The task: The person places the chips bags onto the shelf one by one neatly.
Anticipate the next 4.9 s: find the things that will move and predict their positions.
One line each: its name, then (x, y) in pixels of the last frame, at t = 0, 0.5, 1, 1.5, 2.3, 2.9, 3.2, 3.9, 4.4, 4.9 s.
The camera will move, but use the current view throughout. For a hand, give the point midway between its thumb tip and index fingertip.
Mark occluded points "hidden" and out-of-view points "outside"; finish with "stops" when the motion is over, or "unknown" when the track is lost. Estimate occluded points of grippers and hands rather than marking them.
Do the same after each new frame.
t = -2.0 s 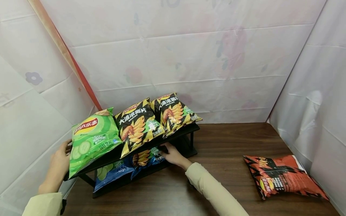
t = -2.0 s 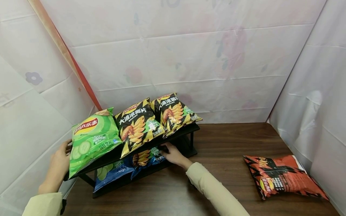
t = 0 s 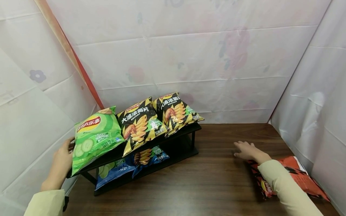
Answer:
red and black chips bag: (284, 177) (284, 177) (285, 177) (279, 175) (258, 165) (247, 162) (247, 161) (247, 162) (247, 162) (241, 159)
right hand: (230, 151) (241, 155) (244, 160) (240, 159) (221, 155) (211, 151) (213, 150) (228, 158) (231, 162) (224, 153)

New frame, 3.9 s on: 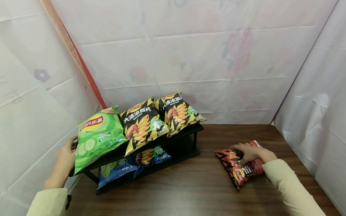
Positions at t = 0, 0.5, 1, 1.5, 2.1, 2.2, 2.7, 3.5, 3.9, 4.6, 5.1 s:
red and black chips bag: (249, 163) (249, 164) (243, 160) (238, 156) (237, 156) (237, 156) (237, 156) (234, 153) stops
right hand: (230, 159) (233, 163) (226, 154) (221, 147) (222, 152) (222, 154) (221, 153) (217, 144) (217, 143) (219, 148) (220, 146)

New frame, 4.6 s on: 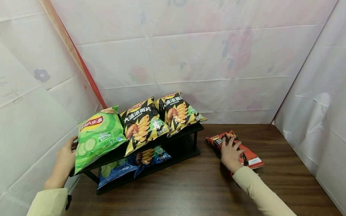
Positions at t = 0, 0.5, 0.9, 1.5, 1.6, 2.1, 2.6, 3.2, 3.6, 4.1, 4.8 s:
red and black chips bag: (234, 152) (234, 152) (234, 151) (229, 148) (229, 148) (227, 147) (224, 144) (223, 142) (225, 142) (230, 146) (232, 149)
right hand: (219, 148) (220, 146) (221, 145) (223, 141) (223, 140) (223, 138) (223, 136) (222, 133) (226, 135) (233, 141) (236, 141)

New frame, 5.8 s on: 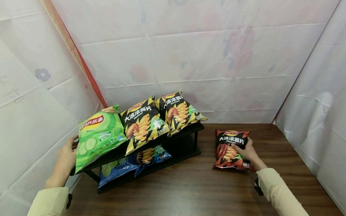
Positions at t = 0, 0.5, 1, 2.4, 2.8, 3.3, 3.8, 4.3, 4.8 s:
red and black chips bag: (232, 150) (233, 150) (233, 150) (231, 147) (231, 148) (230, 150) (227, 154) (223, 159) (213, 162)
right hand: (238, 142) (238, 143) (237, 141) (232, 135) (229, 137) (226, 141) (223, 147) (216, 152) (206, 153)

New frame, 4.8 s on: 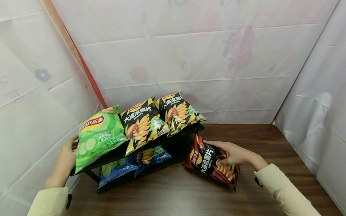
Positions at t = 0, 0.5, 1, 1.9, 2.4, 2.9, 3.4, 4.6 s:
red and black chips bag: (213, 163) (203, 163) (196, 160) (188, 156) (184, 152) (185, 155) (186, 154) (185, 151)
right hand: (206, 153) (201, 149) (197, 145) (189, 141) (187, 142) (186, 143) (188, 147) (188, 148)

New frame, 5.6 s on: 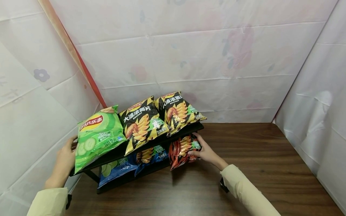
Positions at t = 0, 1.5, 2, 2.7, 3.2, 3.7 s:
red and black chips bag: (182, 147) (177, 142) (176, 142) (177, 143) (176, 142) hidden
right hand: (186, 142) (181, 135) (178, 138) (178, 146) (179, 145) unknown

